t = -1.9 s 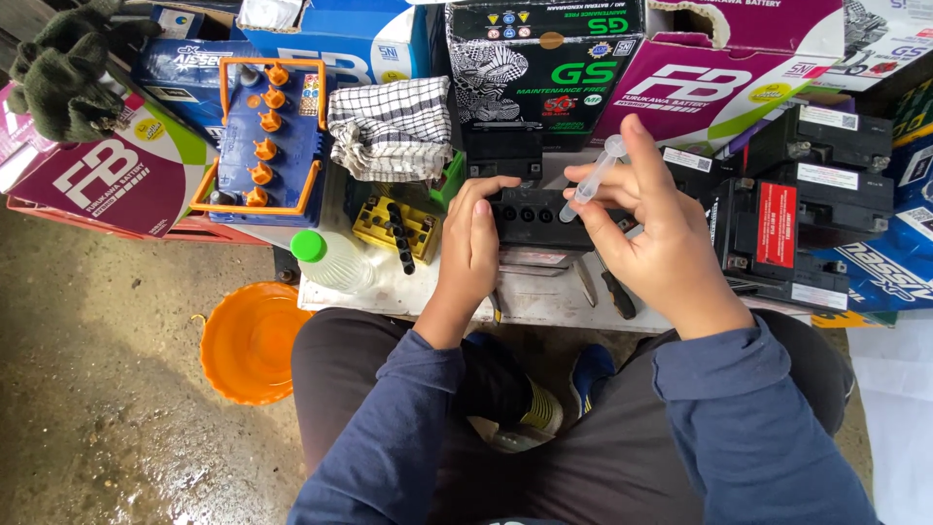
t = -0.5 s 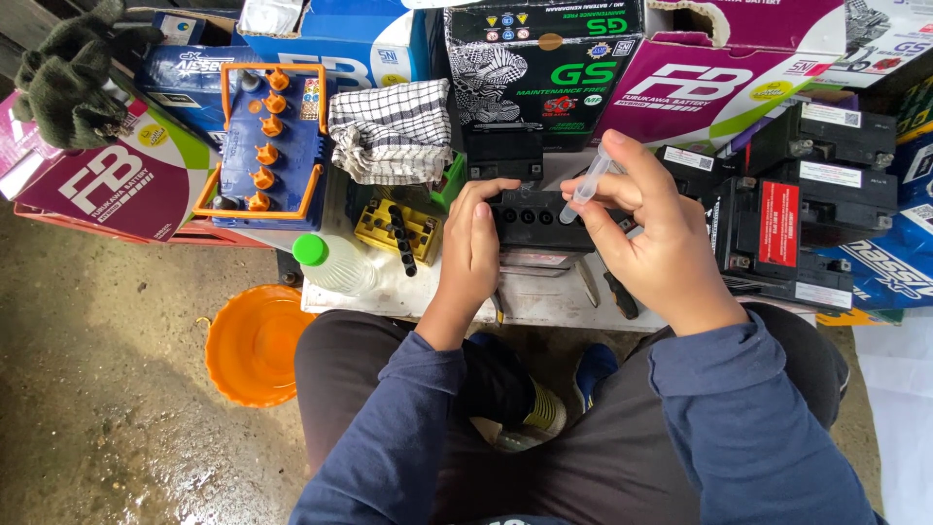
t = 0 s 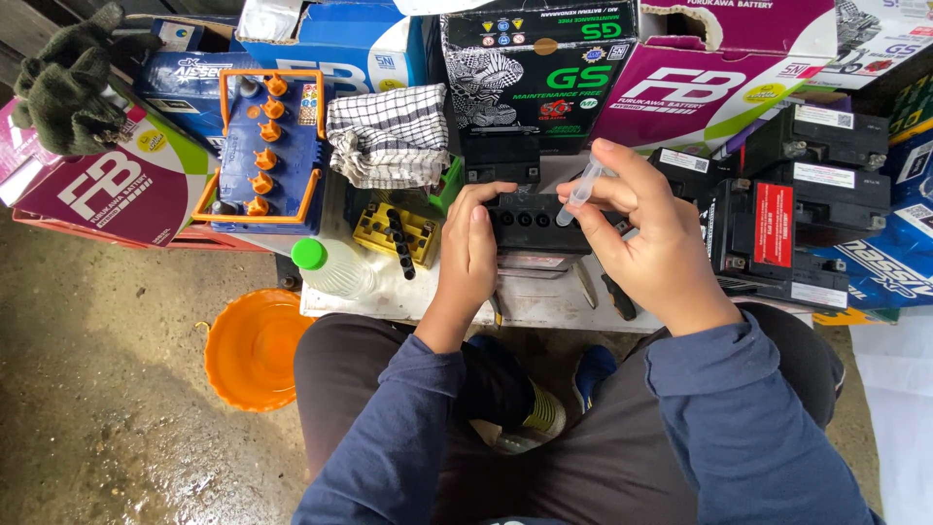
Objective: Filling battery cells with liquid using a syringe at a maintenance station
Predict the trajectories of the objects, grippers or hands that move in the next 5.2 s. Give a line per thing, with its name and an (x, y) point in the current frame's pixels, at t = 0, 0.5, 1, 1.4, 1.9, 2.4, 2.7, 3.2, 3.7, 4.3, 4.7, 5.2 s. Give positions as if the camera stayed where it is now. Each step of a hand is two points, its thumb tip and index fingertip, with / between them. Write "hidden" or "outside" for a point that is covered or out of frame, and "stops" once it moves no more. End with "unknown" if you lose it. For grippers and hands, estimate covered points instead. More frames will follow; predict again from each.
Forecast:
right hand: (579, 210)/(599, 150) (577, 209)/(597, 152) (575, 207)/(595, 158) (575, 209)/(595, 160) (576, 209)/(590, 163) (574, 210)/(590, 167) (574, 210)/(588, 168) (572, 210)/(585, 171) (573, 210)/(583, 175) (574, 208)/(582, 178) (574, 204)/(572, 179) (572, 200)/(573, 177)

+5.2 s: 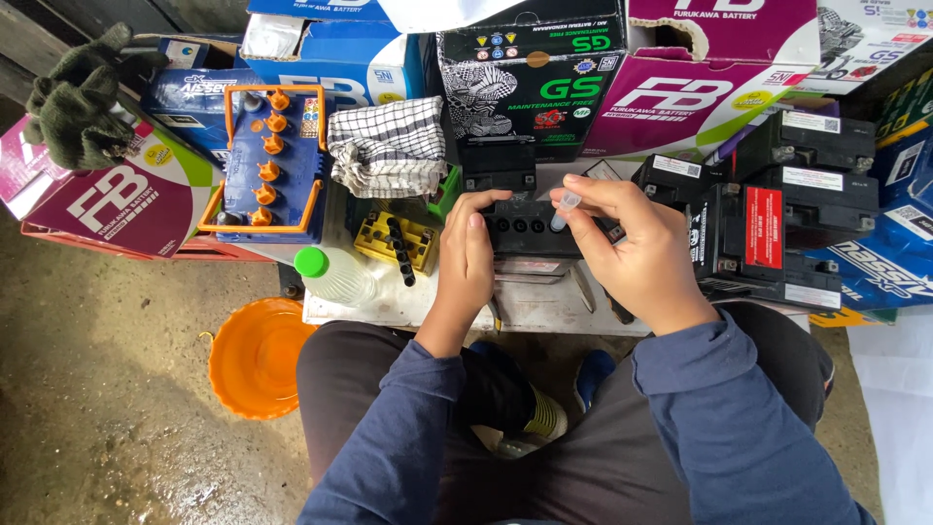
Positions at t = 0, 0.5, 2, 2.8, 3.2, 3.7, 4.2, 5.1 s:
clear plastic syringe: (566, 209) (569, 206) (550, 201) (296, 390) (263, 417) (271, 380) (266, 379) (257, 382)
left hand: (468, 215)/(507, 194) (468, 214)/(506, 195) (476, 245)/(468, 197) (311, 387)/(313, 367) (269, 423)/(257, 402) (252, 414)/(230, 397) (271, 392)/(265, 380) (251, 389)/(253, 380)
right hand: (564, 206)/(564, 183) (575, 204)/(570, 174) (561, 205)/(583, 173) (320, 403)/(309, 394) (274, 419)/(266, 414) (279, 384)/(283, 379) (280, 381)/(287, 365) (276, 381)/(277, 359)

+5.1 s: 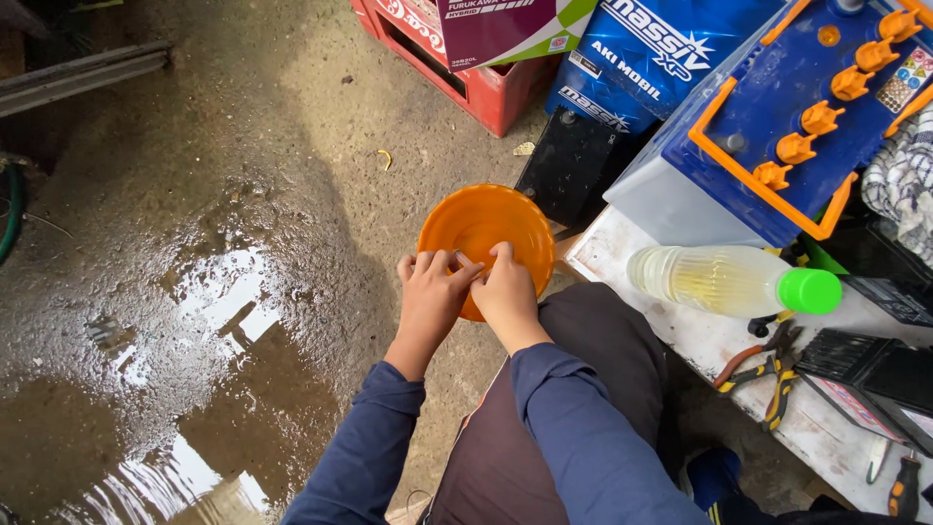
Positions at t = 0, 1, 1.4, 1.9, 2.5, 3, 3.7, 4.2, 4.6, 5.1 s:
clear plastic syringe: (472, 270) (475, 270) (475, 270) (475, 272) (475, 273) (481, 273) (501, 280) (527, 291) (552, 277) (772, 359)
left hand: (470, 276)/(479, 270) (475, 276)/(479, 270) (476, 278)/(480, 270) (476, 278)/(479, 269) (475, 280)/(479, 270) (473, 278)/(472, 253) (490, 283)/(493, 265) (518, 295)/(519, 270) (566, 310)/(538, 264) (637, 350)/(635, 307)
right hand: (485, 279)/(495, 256) (493, 282)/(505, 264) (497, 284)/(507, 263) (496, 288)/(507, 265) (496, 292)/(506, 268) (505, 300)/(513, 270) (551, 293)/(544, 261) (544, 304)/(553, 235) (532, 289)/(554, 242) (731, 370)/(752, 338)

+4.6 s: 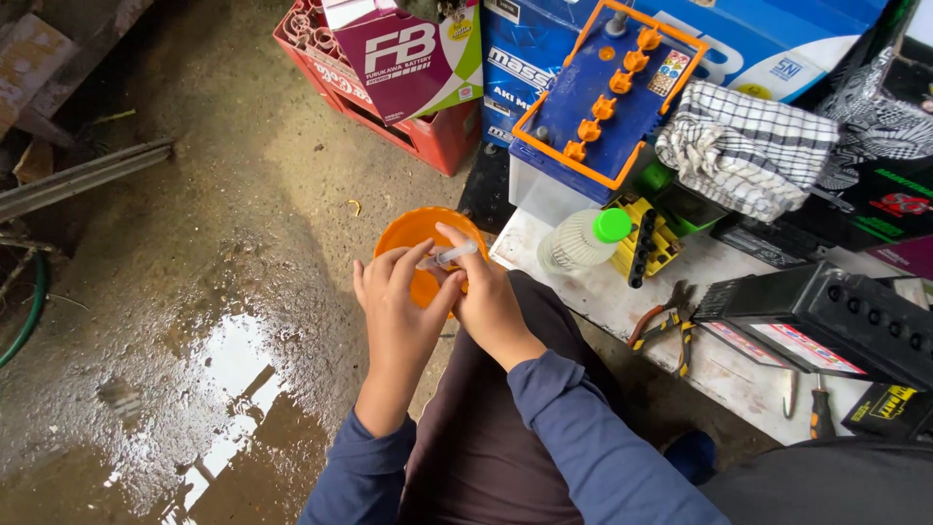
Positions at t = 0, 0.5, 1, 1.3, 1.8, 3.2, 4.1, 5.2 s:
clear plastic syringe: (449, 255) (560, 265) outside outside outside outside outside outside
left hand: (458, 277)/(430, 243) (492, 287)/(484, 253) (715, 341)/(724, 303) (857, 350)/(869, 283) (849, 284)/(879, 275) stops
right hand: (438, 269)/(442, 226) (536, 278)/(539, 250) outside outside outside outside outside outside

